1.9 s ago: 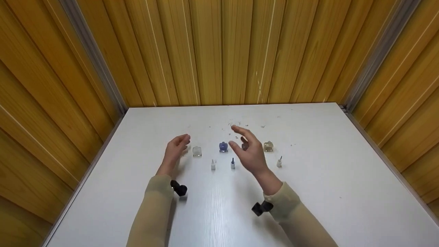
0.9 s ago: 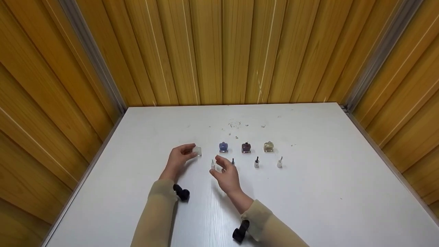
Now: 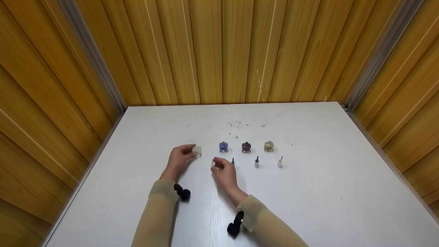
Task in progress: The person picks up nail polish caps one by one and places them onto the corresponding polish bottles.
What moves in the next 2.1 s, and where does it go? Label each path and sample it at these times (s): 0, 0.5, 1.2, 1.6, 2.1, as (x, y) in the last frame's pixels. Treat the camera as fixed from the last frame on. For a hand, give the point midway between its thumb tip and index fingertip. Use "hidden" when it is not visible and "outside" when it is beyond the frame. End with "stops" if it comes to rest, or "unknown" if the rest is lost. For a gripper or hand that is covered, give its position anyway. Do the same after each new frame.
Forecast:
clear nail polish bottle: (197, 151) (197, 151) (197, 151) (197, 153) (204, 164)
left hand: (199, 153) (199, 152) (199, 152) (200, 154) (207, 165)
right hand: (217, 166) (216, 166) (215, 167) (215, 168) (216, 176)

